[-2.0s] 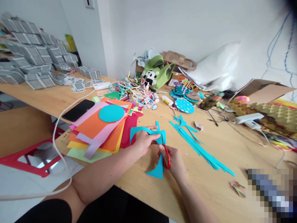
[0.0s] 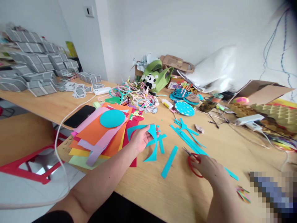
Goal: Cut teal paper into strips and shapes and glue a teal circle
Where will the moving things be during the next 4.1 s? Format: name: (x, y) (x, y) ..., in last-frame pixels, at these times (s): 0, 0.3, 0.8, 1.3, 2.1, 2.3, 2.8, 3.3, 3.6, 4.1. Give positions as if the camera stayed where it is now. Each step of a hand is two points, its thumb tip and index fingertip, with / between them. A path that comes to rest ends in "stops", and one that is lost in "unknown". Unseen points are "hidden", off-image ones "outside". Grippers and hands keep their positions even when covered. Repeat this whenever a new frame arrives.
red-handled scissors: (194, 162) (198, 171) stops
teal paper sheet with curved cutout: (152, 133) (159, 137) (167, 135) (171, 136) (185, 137) (188, 138) (192, 151) (181, 161) (179, 160) (177, 161)
left hand: (151, 125)/(155, 125) (159, 131)/(165, 131) (159, 129)/(162, 132) (150, 123)/(155, 127) (158, 130)/(157, 131) (161, 132)/(159, 133) (167, 141)/(167, 144) (167, 168)/(169, 168) (161, 167)/(170, 170) (160, 169)/(169, 173)
right hand: (191, 157)/(194, 163) (191, 149)/(192, 155) (174, 145)/(175, 151) (177, 143)/(178, 150) (191, 142)/(190, 147) (194, 143)/(195, 148) (198, 151)/(197, 156) (189, 158)/(190, 163) (187, 156)/(184, 154) (183, 155)/(184, 156)

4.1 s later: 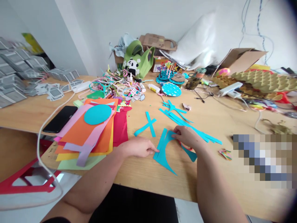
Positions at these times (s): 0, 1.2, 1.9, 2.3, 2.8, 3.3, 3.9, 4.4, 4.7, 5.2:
teal paper sheet with curved cutout: (168, 141) (165, 142) (166, 142) (165, 141) (172, 134) (150, 129) (141, 138) (133, 122) (137, 121) (147, 127)
short teal paper strip: (161, 142) (161, 142) (161, 142) (161, 142) (159, 136) (165, 122) (159, 117) (158, 122) (158, 123) (160, 123)
left hand: (152, 152)/(161, 154) (153, 156)/(161, 158) (153, 156)/(161, 158) (153, 155)/(161, 157) (159, 159)/(164, 158) (145, 116)/(157, 127) (147, 125)/(148, 120) (136, 115)/(139, 111) (141, 119)/(144, 113) (139, 119)/(141, 114)
right hand: (173, 135)/(174, 135) (172, 135)/(173, 134) (172, 134)/(176, 135) (172, 134)/(175, 134) (179, 132)/(181, 134) (171, 126)/(171, 127) (165, 123)/(163, 124) (168, 120)/(165, 123) (179, 118)/(166, 123) (186, 121)/(161, 129)

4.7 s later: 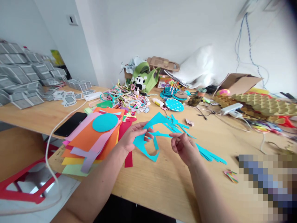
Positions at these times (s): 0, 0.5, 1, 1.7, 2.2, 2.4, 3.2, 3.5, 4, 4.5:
red-handled scissors: (187, 160) (187, 160) (187, 160) (187, 160) (187, 160) (187, 160) (187, 160) (186, 155) (184, 155) (167, 151)
teal paper sheet with curved cutout: (144, 132) (154, 138) (163, 140) (171, 135) (171, 170) (171, 164) (154, 129) (151, 123) (149, 122) (146, 122)
left hand: (147, 130)/(150, 125) (146, 130)/(148, 125) (152, 139)/(162, 131) (147, 128)/(146, 138) (167, 167)/(173, 166) (163, 169)/(163, 168) (155, 136)/(150, 122) (153, 136)/(146, 118) (151, 135)/(142, 117) (148, 132)/(138, 116)
right hand: (182, 133)/(170, 136) (189, 135)/(166, 142) (170, 140)/(167, 138) (178, 136)/(178, 135) (182, 140)/(178, 140) (175, 137)/(172, 136) (186, 158)/(190, 159) (189, 158)/(193, 155) (188, 155)/(189, 158) (163, 150)/(167, 150)

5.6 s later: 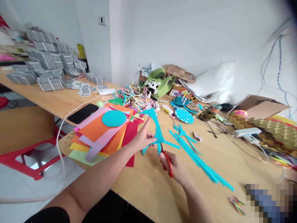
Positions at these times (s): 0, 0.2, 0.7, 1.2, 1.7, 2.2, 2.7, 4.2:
teal paper sheet with curved cutout: (157, 128) (158, 128) (159, 135) (159, 137) (157, 137) (154, 130) stops
left hand: (158, 140)/(149, 119) (158, 141)/(150, 120) (159, 140)/(150, 119) (158, 137)/(154, 124) (158, 139)/(158, 130) (158, 145)/(153, 121) stops

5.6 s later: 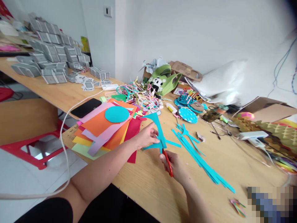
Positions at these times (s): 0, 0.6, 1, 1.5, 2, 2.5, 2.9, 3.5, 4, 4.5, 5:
left hand: (161, 143)/(161, 127) (162, 145)/(160, 132) (161, 141)/(156, 130) (161, 142)/(158, 131) (162, 143)/(157, 130) (161, 144)/(158, 132) (162, 144)/(158, 132) (163, 140)/(159, 128) stops

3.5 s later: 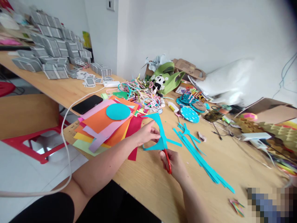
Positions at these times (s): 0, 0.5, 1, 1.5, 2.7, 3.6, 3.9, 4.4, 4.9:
left hand: (165, 139)/(160, 127) (164, 141)/(161, 128) (164, 142)/(162, 126) (161, 140)/(160, 127) (164, 143)/(160, 126) stops

